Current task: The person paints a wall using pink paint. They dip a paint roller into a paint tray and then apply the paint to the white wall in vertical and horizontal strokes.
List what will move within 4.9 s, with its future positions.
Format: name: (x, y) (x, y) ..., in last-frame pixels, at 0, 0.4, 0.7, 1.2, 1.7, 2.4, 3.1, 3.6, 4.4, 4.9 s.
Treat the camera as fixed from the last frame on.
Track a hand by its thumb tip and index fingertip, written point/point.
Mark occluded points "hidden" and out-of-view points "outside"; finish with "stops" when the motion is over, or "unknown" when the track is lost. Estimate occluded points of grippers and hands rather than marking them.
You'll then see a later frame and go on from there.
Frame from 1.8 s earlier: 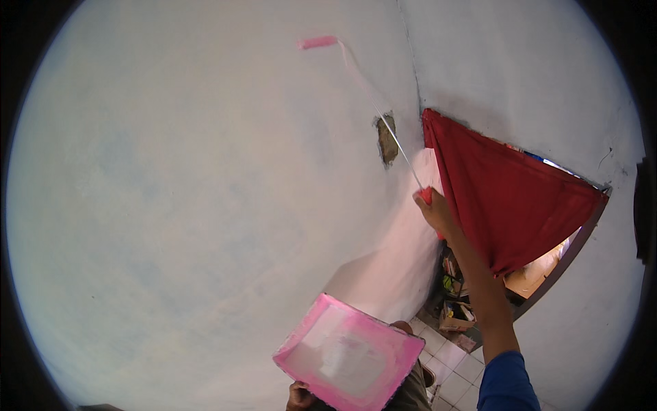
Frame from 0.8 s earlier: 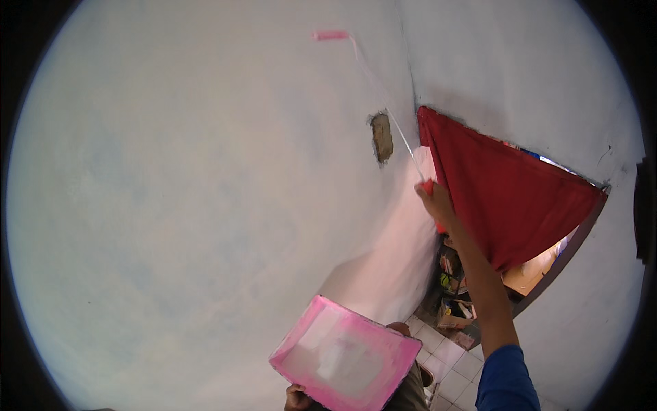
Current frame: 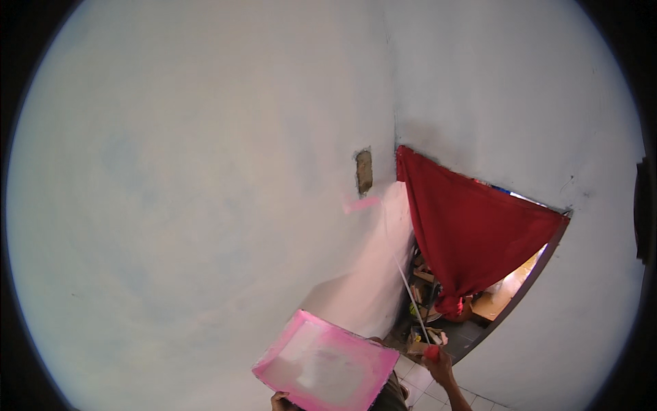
long-handled paint roller: (401, 274) (437, 310) (464, 322) (495, 289) (463, 309) (522, 270) (467, 330) (483, 353) (457, 387) (464, 399)
pink paint tray: (326, 364) (331, 366) (352, 364) (386, 352) (361, 364) (386, 352) (385, 349) (418, 352) (422, 358) (423, 357)
left hand: (297, 403)/(289, 390) (285, 394)/(292, 375) (294, 389)/(306, 369) (314, 357)/(326, 343) (295, 373)/(308, 356) (331, 351)/(346, 339) (332, 355)/(346, 344) (363, 356)/(373, 346) (375, 356)/(386, 352) (376, 357)/(389, 348)
right hand: (425, 359)/(432, 349) (438, 395)/(442, 393) (450, 409)/(455, 406) (477, 389)/(483, 383) (462, 404)/(467, 402) (487, 377)/(490, 378) outside outside outside unknown

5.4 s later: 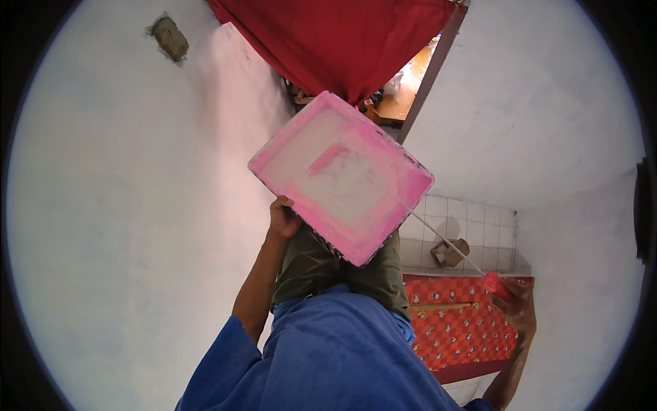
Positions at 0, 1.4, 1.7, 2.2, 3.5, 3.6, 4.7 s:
long-handled paint roller: (417, 216) (413, 219) (446, 166) (511, 59) (498, 19) outside outside
pink paint tray: (342, 177) (339, 178) (338, 175) (329, 178) stops
left hand: (290, 201)/(298, 184) (287, 206)/(296, 188) (285, 206)/(292, 188) (279, 208)/(287, 186) stops
right hand: (496, 301)/(509, 284) (481, 307)/(489, 298) (479, 282)/(485, 276) (494, 158)/(493, 158) (489, 95)/(491, 96) (500, 71)/(503, 72) (497, 76)/(500, 78)

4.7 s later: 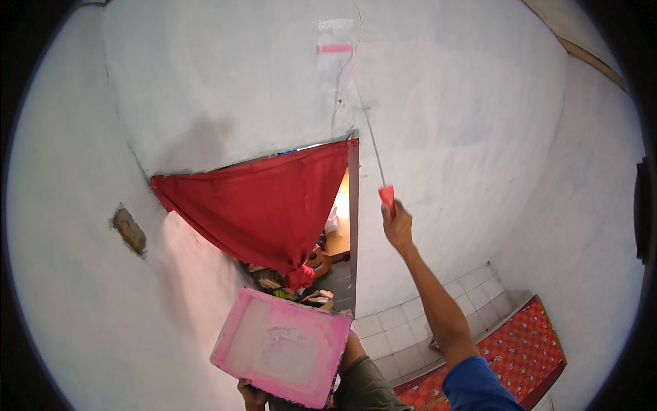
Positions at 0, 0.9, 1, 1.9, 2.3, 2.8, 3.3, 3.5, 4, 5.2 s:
long-handled paint roller: (366, 118) (353, 155) (352, 133) (374, 108) (370, 19) (375, 98) (370, 91) (369, 137) (360, 165) (345, 315)
right hand: (385, 205)/(390, 202) (370, 240)/(376, 236) (368, 219)/(374, 216) (387, 199)/(392, 198) (388, 94)/(394, 100) (397, 183)/(402, 182) (389, 180)/(395, 179) (385, 222)/(391, 219) (379, 249)/(385, 245) (447, 345)/(448, 335)

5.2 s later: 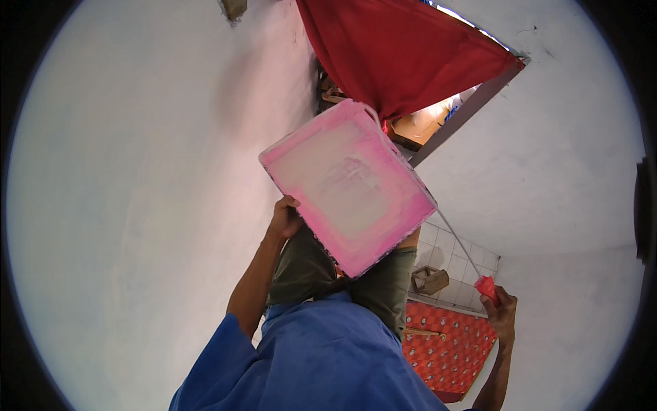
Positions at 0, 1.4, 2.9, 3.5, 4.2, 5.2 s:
long-handled paint roller: (426, 195) (414, 228) (433, 258) (435, 264) (418, 221) (502, 103)
left hand: (296, 202)/(309, 188) (295, 201)/(309, 187) (294, 200)/(306, 183) (293, 201)/(306, 184) (289, 202)/(298, 185) (283, 205)/(294, 185)
right hand: (484, 297)/(489, 289) (485, 320)/(491, 313) (496, 352)/(501, 348) (499, 350)/(503, 345) (465, 317)/(472, 313) (467, 173)/(467, 178)

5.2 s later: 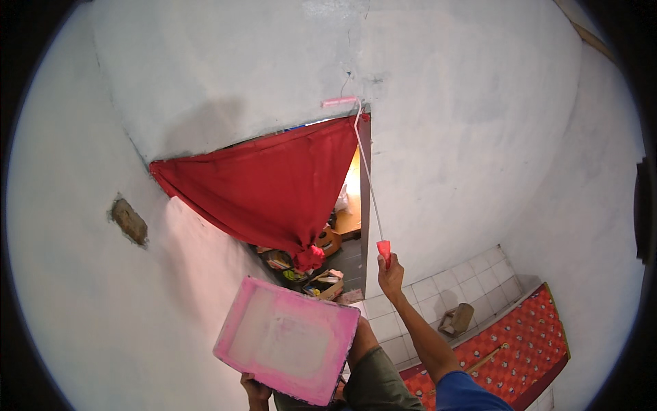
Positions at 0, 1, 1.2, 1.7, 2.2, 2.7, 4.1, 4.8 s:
long-handled paint roller: (366, 170) (356, 168) (353, 177) (352, 150) (349, 178) (339, 137) (313, 141) (319, 159)
right hand: (380, 255)/(386, 256) (372, 251)/(378, 253) (369, 260)/(376, 262) (366, 236)/(372, 238) (365, 259)/(373, 261) (354, 229)/(361, 229) (328, 232)/(332, 232) (335, 249)/(340, 247)

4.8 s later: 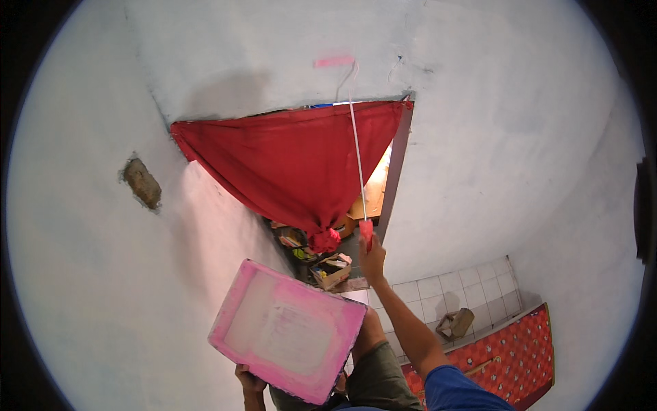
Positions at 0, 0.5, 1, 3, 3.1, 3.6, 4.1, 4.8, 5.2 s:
long-handled paint roller: (356, 140) (387, 174) (417, 136) (410, 48) (412, 35) (435, 100) (419, 162) (433, 154) (427, 160)
right hand: (361, 237)/(366, 234) (390, 264)/(394, 263) (420, 228)/(421, 230) (423, 148)/(428, 152) (428, 138)/(432, 143) (439, 192)/(442, 196) (428, 251)/(430, 251) (432, 240)/(435, 243) (425, 245)/(428, 246)

